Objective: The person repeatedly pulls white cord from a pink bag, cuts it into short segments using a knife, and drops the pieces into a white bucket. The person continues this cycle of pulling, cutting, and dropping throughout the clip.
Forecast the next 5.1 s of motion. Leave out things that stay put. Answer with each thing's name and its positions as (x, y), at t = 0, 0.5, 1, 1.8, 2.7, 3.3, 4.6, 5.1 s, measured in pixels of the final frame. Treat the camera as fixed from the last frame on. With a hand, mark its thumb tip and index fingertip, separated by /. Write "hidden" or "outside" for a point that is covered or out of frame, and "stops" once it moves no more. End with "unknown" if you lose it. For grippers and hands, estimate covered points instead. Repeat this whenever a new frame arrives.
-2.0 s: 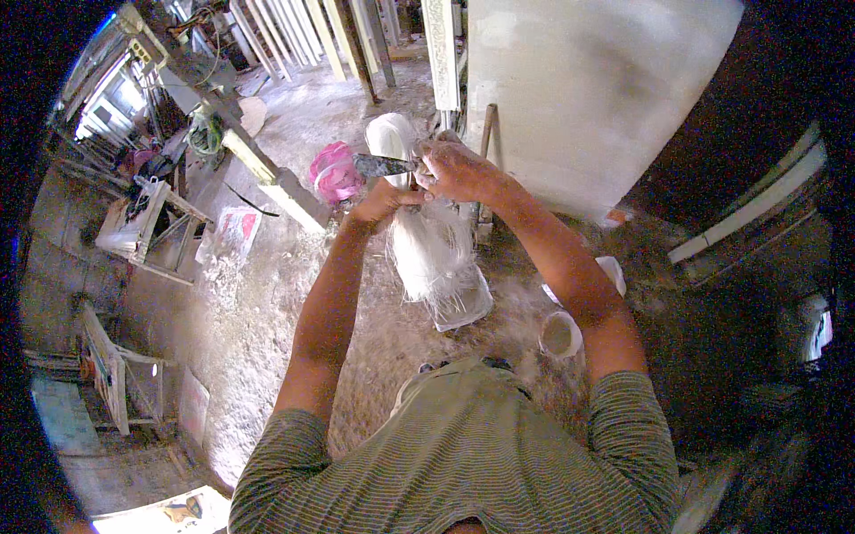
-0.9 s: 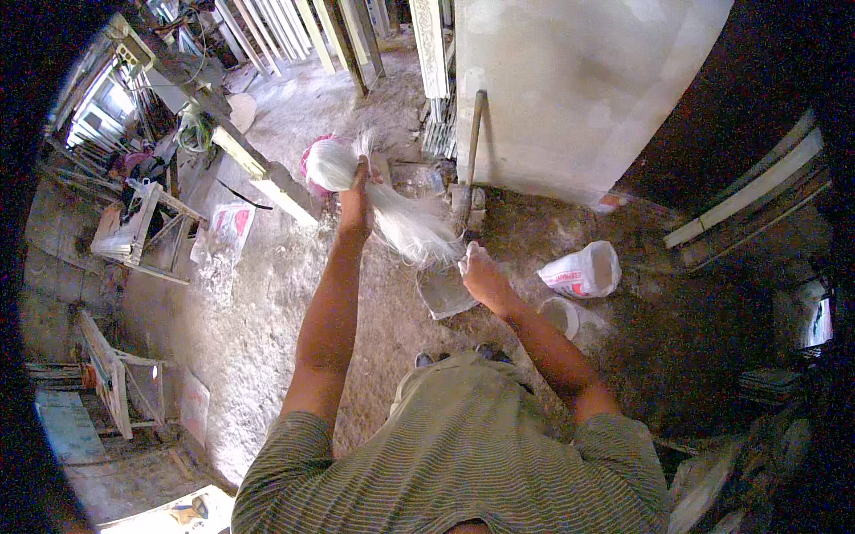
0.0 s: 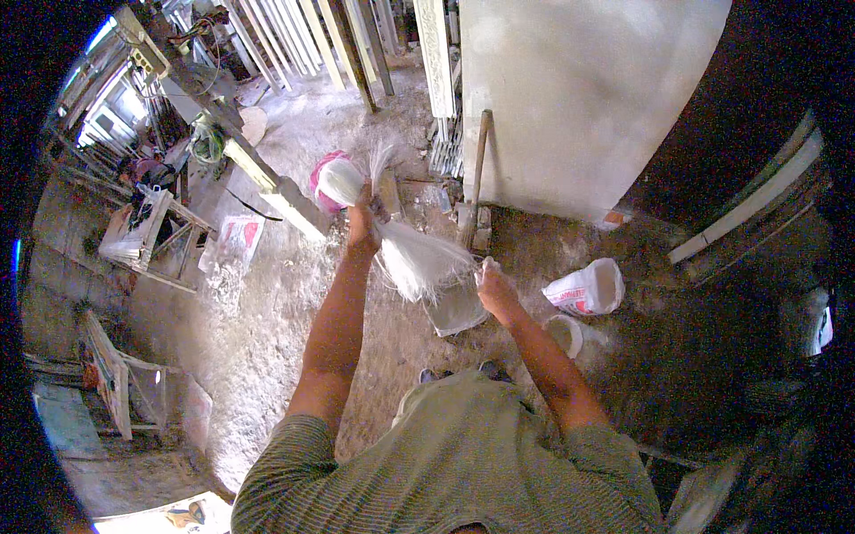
bundle of cut white fibers: (390, 238) (376, 219) (399, 226) (378, 247) (422, 243) (388, 240) (615, 276) (769, 447)
putty knife: (484, 267) (500, 210) (478, 197) (606, 222) (468, 207) (561, 185) hidden hidden
left hand: (368, 184)/(371, 190) (390, 164)/(390, 172) (455, 214)/(445, 195) (419, 231)/(409, 228) (413, 230)/(419, 216) (384, 215)/(390, 215) (475, 230)/(487, 233) (421, 313)/(429, 309)
right hand: (480, 282)/(484, 268) (509, 232)/(518, 217) (487, 196)/(493, 180) (564, 226)/(573, 217) (480, 236)/(487, 214) (558, 203)/(564, 201) (609, 282)/(629, 273) (736, 479)/(747, 479)

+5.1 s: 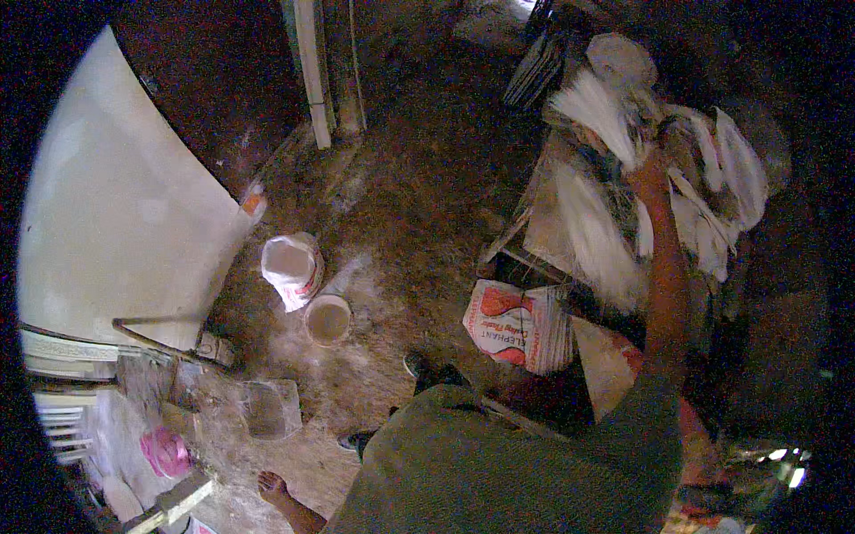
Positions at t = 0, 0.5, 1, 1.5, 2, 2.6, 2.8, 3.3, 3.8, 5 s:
putty knife: hidden hidden hidden (303, 291) (207, 384) (201, 414) (220, 431) (205, 434) (191, 425) (184, 406)
left hand: (249, 472)/(249, 462) (275, 508)/(277, 503) outside outside outside (169, 496)/(170, 492) (154, 457)/(158, 456) (175, 439)/(174, 439) (169, 438)/(171, 435) (158, 437)/(161, 444)
right hand: (621, 186)/(632, 170) (600, 239)/(605, 226) (513, 301)/(513, 287) (297, 292)/(298, 281) (213, 386)/(209, 380) (209, 426)/(213, 421) (219, 435)/(224, 430) (202, 443)/(208, 439) (188, 433)/(193, 429) (182, 413)/(185, 408)

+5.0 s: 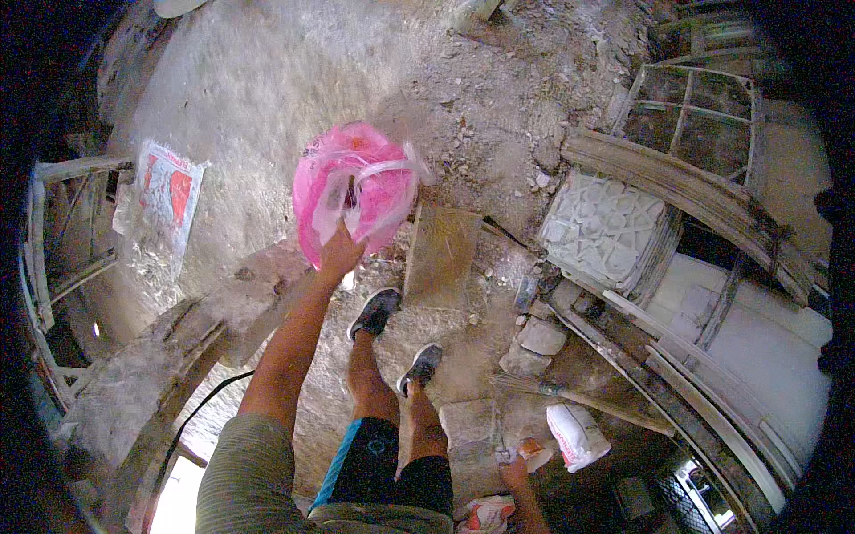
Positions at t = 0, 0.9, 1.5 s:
putty knife: (502, 445) (511, 440) (514, 426)
long coiled white fiber cord: (358, 198) (357, 180) (343, 239)
left hand: (369, 238)/(343, 219) (365, 216)/(362, 204) (375, 285)/(367, 267)
right hand: (499, 460)/(503, 453) (505, 461)/(515, 444) (513, 446)/(519, 433)

